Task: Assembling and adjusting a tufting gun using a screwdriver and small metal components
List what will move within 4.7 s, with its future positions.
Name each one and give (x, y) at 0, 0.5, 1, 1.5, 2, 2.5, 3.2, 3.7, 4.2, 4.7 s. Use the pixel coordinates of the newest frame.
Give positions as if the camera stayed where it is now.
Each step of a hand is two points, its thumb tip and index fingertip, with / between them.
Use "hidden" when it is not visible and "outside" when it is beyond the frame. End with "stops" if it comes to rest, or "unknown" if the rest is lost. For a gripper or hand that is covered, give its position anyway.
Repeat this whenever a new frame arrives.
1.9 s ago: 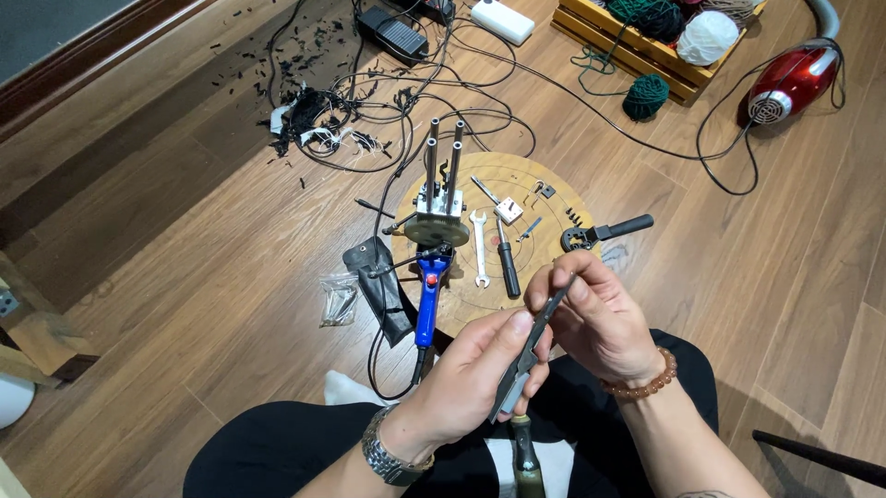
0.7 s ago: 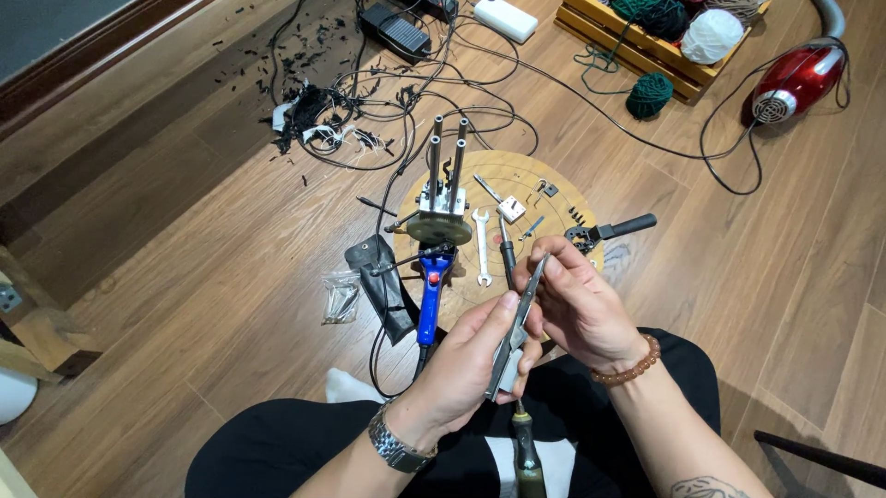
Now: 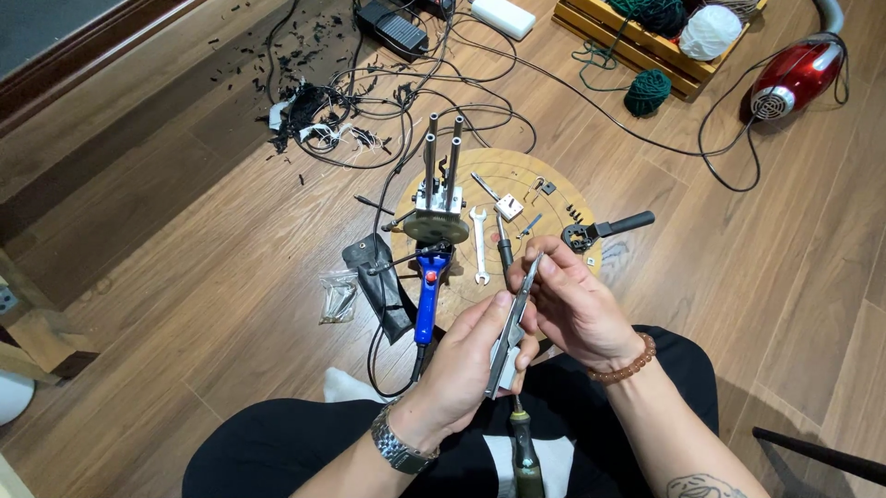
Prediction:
metal scissor blade assembly with slider block: (511, 333) (513, 333) (513, 335) (508, 332) (516, 305) (516, 299) (518, 295) stops
left hand: (505, 292)/(535, 326) (509, 292)/(533, 329) (509, 296)/(532, 331) (508, 292)/(531, 333) (479, 268)/(540, 308) (502, 318)/(519, 289) (506, 324)/(513, 291) (501, 316)/(503, 285) (503, 312)/(504, 286) (508, 317)/(508, 288)
right hand: (541, 260)/(530, 260) (542, 262)/(531, 259) (545, 266)/(532, 261) (544, 262)/(532, 260) (566, 257)/(565, 249) (578, 260)/(572, 253) (595, 262)/(587, 253) (581, 271)/(569, 247) (544, 284)/(539, 268) (546, 287)/(544, 271)

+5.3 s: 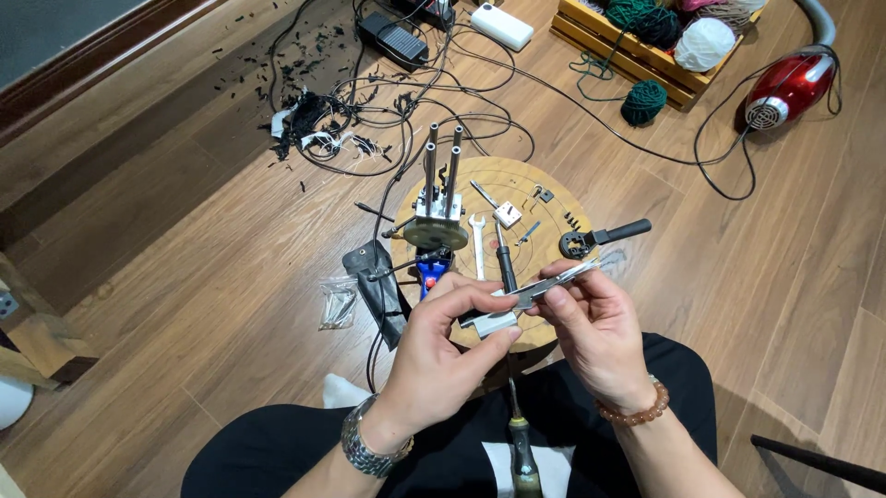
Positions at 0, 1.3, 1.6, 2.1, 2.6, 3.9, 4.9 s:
metal scissor blade assembly with slider block: (522, 300) (515, 319) (513, 322) (515, 326) (516, 329) (526, 333) (411, 62)
left hand: (515, 332)/(512, 308) (529, 328)/(524, 300) (522, 332)/(519, 305) (524, 339)/(523, 307) (527, 341)/(524, 309) (520, 373)/(535, 338) (407, 114)/(417, 53)
right hand: (552, 294)/(546, 273) (560, 300)/(538, 281) (581, 293)/(563, 278) (587, 294)/(566, 279) (585, 295)/(563, 284) (511, 277)/(491, 276) (445, 174)/(456, 112)

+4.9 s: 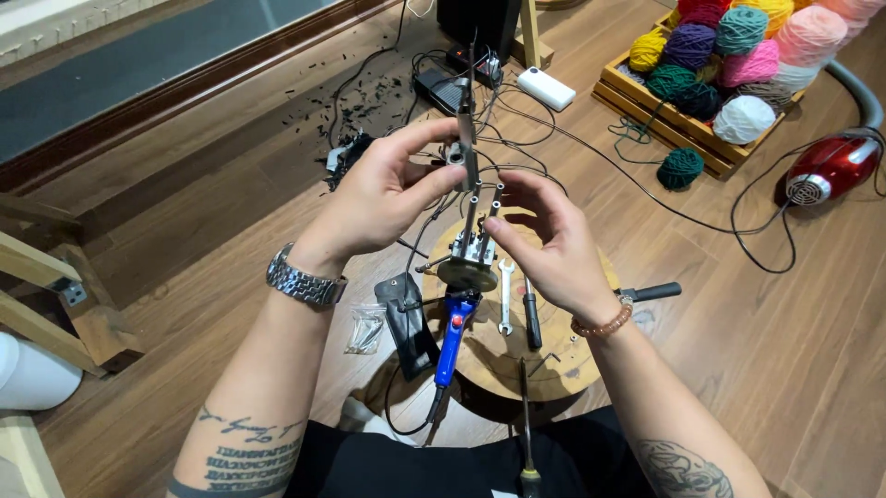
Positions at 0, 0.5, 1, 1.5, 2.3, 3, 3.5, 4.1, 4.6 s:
metal scissor blade assembly with slider block: (468, 131) (488, 146) (488, 147) (492, 146) (490, 147) (487, 146) (488, 148) stops
left hand: (460, 173)/(474, 125) (473, 183)/(487, 135) (475, 184)/(485, 136) (481, 184)/(491, 135) (479, 189)/(490, 137) (476, 177)/(484, 138) (476, 176)/(484, 141) (478, 183)/(487, 145) (483, 186)/(488, 149)
right hand: (485, 224)/(501, 172) (476, 214)/(486, 166) (486, 193)/(489, 149) (483, 190)/(491, 140) (485, 183)/(485, 144) (484, 181)/(480, 148) (482, 184)/(479, 162) (483, 188)/(480, 167) (484, 190)/(483, 173)

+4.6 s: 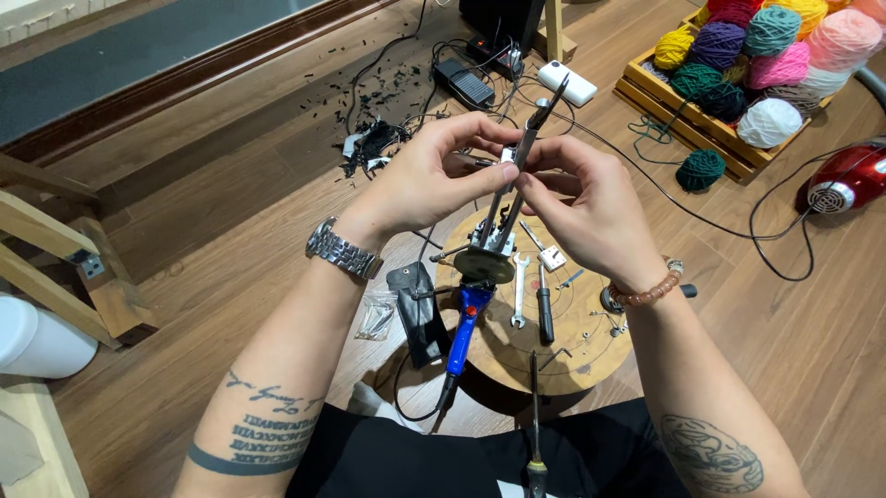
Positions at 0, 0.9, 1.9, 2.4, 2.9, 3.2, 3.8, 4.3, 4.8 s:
metal scissor blade assembly with slider block: (526, 141) (523, 138) (577, 91) (585, 120) (564, 125) (566, 113) (575, 114) (550, 125) (527, 138)
left hand: (518, 173)/(523, 136) (511, 171)/(520, 133) (486, 154)/(495, 111) (474, 166)/(485, 141) (477, 183)/(485, 158) (475, 194)/(480, 167) (461, 245)/(465, 227) (474, 227)/(482, 215) (480, 193)/(485, 167)
right hand: (516, 178)/(516, 161) (513, 181)/(518, 128) (568, 95)/(555, 67) (578, 132)/(559, 98) (557, 137)/(546, 112) (556, 124)/(559, 117) (573, 119)/(563, 100) (550, 132)/(535, 107) (522, 152)/(510, 125)

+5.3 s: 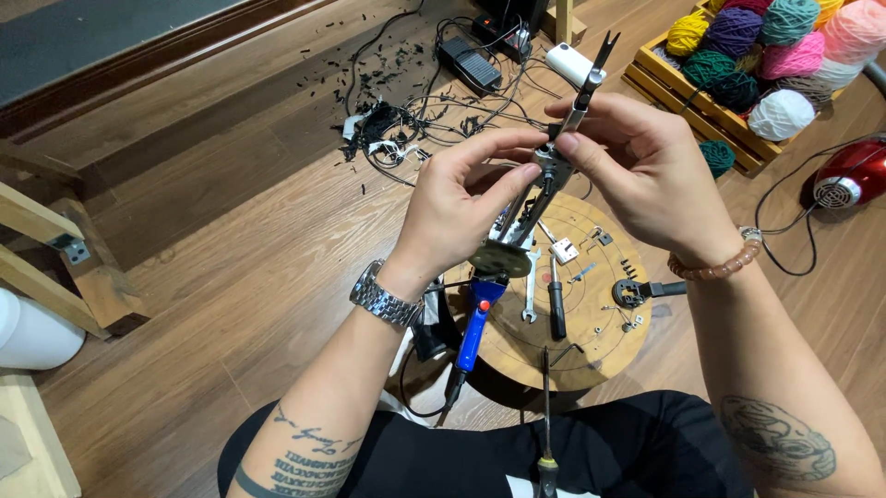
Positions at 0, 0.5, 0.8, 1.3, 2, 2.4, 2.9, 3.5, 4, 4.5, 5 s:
left hand: (535, 170)/(547, 139) (539, 171)/(551, 140) (537, 181)/(555, 138) (536, 181)/(554, 141) (533, 193)/(553, 137) (531, 194)/(552, 140) (534, 199)/(554, 139) (532, 198)/(557, 141) (532, 185)/(553, 142) (539, 186)/(556, 128) (537, 186)/(561, 126)
right hand: (560, 144)/(547, 108) (559, 206)/(577, 156) (552, 204)/(580, 159) (552, 203)/(576, 158) (557, 199)/(577, 154) (555, 200)/(576, 158) (555, 198)/(577, 158) (558, 202)/(581, 164) (555, 204)/(579, 172) (559, 196)/(581, 152) (563, 200)/(583, 155)

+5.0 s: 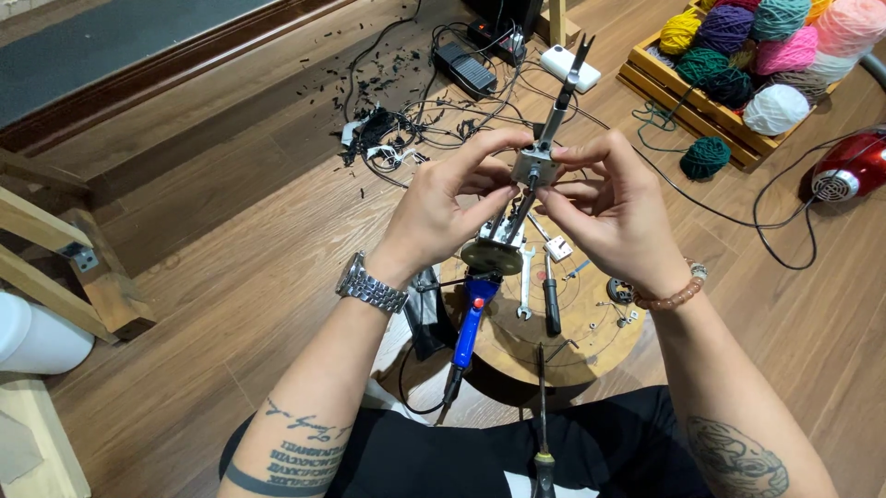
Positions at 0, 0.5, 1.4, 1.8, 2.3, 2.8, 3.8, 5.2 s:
left hand: (515, 183)/(533, 124) (515, 185)/(530, 124) (514, 185)/(528, 127) (513, 168)/(534, 130) (513, 164)/(535, 124) (511, 169)/(531, 124) (522, 188)/(534, 133) (508, 193)/(507, 143)

